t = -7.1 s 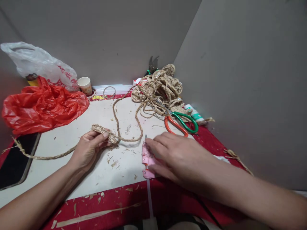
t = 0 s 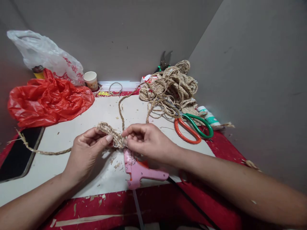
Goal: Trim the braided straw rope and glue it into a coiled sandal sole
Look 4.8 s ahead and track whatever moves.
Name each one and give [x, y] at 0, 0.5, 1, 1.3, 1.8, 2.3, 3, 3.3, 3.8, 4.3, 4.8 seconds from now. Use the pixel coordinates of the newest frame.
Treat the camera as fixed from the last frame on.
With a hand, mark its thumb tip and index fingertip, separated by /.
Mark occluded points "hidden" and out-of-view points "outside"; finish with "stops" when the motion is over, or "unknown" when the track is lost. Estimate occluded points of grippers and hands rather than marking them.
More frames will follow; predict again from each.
coiled braided straw rope sole: [112, 134] [112, 135] [112, 135] [112, 133] [112, 134] [112, 135] [127, 120] [129, 116] [121, 141] [120, 144] [121, 145]
left hand: [115, 137]/[113, 136] [115, 137]/[111, 138] [114, 135]/[109, 138] [114, 135]/[110, 130] [117, 139]/[116, 132] [120, 144]/[114, 130] [110, 139]/[104, 126] [70, 110]/[69, 118] [111, 151]/[117, 135] [113, 147]/[117, 146] [112, 148]/[119, 148]
right hand: [124, 142]/[121, 140] [128, 146]/[125, 148] [121, 147]/[122, 143] [123, 144]/[122, 140] [123, 147]/[123, 138] [125, 145]/[124, 140] [144, 125]/[141, 123] [145, 122]/[144, 122] [136, 143]/[135, 144] [136, 146]/[133, 148] [133, 148]/[132, 147]

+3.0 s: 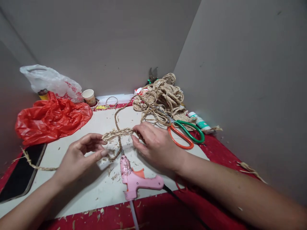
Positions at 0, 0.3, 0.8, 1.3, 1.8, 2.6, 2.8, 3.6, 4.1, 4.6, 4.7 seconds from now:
coiled braided straw rope sole: [120, 133] [122, 128] [116, 153] [115, 155] [116, 156] [108, 155] [107, 156] [113, 164] [112, 162] [117, 165] [116, 166]
left hand: [105, 151]/[100, 139] [70, 128]/[69, 135] [107, 162]/[110, 147] [109, 159]/[112, 157] [108, 160]/[113, 159] [114, 160]/[114, 153] [114, 159]/[116, 152] [121, 164]/[117, 152] [119, 164]/[118, 157] [123, 168]/[122, 167] [124, 169]/[122, 170]
right hand: [135, 136]/[133, 135] [136, 133]/[136, 133] [130, 153]/[129, 155] [130, 157]/[128, 158] [127, 158]/[127, 158] [127, 156]/[122, 155] [127, 155]/[121, 155] [123, 168]/[119, 164] [124, 171]/[116, 159] [125, 163]/[123, 163] [125, 165]/[122, 164]

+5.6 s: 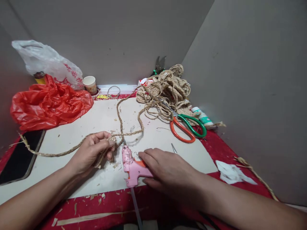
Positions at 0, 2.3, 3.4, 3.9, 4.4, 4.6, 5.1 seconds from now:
coiled braided straw rope sole: [105, 152] [114, 153] [113, 155] [114, 158] [114, 159] [111, 153] [101, 142]
pink hot glue gun: [136, 169] hidden hidden hidden hidden [156, 180] [146, 171]
left hand: [116, 142]/[113, 145] [121, 142]/[119, 146] [121, 144]/[119, 142] [120, 146]/[120, 141] [121, 147]/[121, 140] [117, 142]/[116, 135] [104, 137]/[100, 127]

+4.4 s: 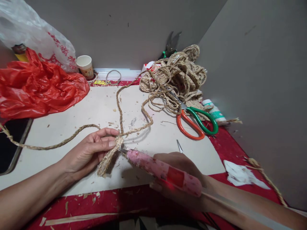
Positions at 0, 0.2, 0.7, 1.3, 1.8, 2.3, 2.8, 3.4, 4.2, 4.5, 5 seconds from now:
coiled braided straw rope sole: [110, 157] [106, 150] [93, 139] [95, 140] [92, 136] [96, 123] [102, 106] [101, 104] [127, 111] [131, 119] [130, 123]
pink hot glue gun: hidden [158, 182] [146, 169] stops
left hand: [118, 143]/[119, 135] [114, 138]/[113, 129] [97, 133]/[91, 119] [95, 138]/[89, 120] [90, 129]/[83, 116] [96, 114]/[86, 105] [106, 92]/[93, 85] [100, 94]/[92, 86] [91, 69]/[88, 79] [105, 80]/[101, 95] [106, 81]/[110, 88]

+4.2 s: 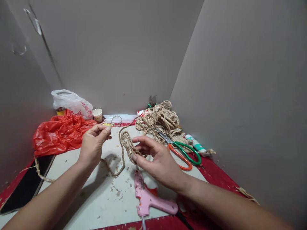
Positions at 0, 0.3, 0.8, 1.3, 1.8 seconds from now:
coiled braided straw rope sole: [129, 146] [131, 151] [131, 154] [130, 154] [131, 151]
left hand: [112, 127]/[109, 130] [118, 132]/[116, 138] [119, 132]/[120, 134] [132, 149]/[132, 148] [132, 147]/[133, 147]
right hand: [133, 155]/[130, 143] [135, 160]/[131, 147] [136, 161]/[130, 150] [137, 162]/[128, 151] [137, 160]/[133, 148]

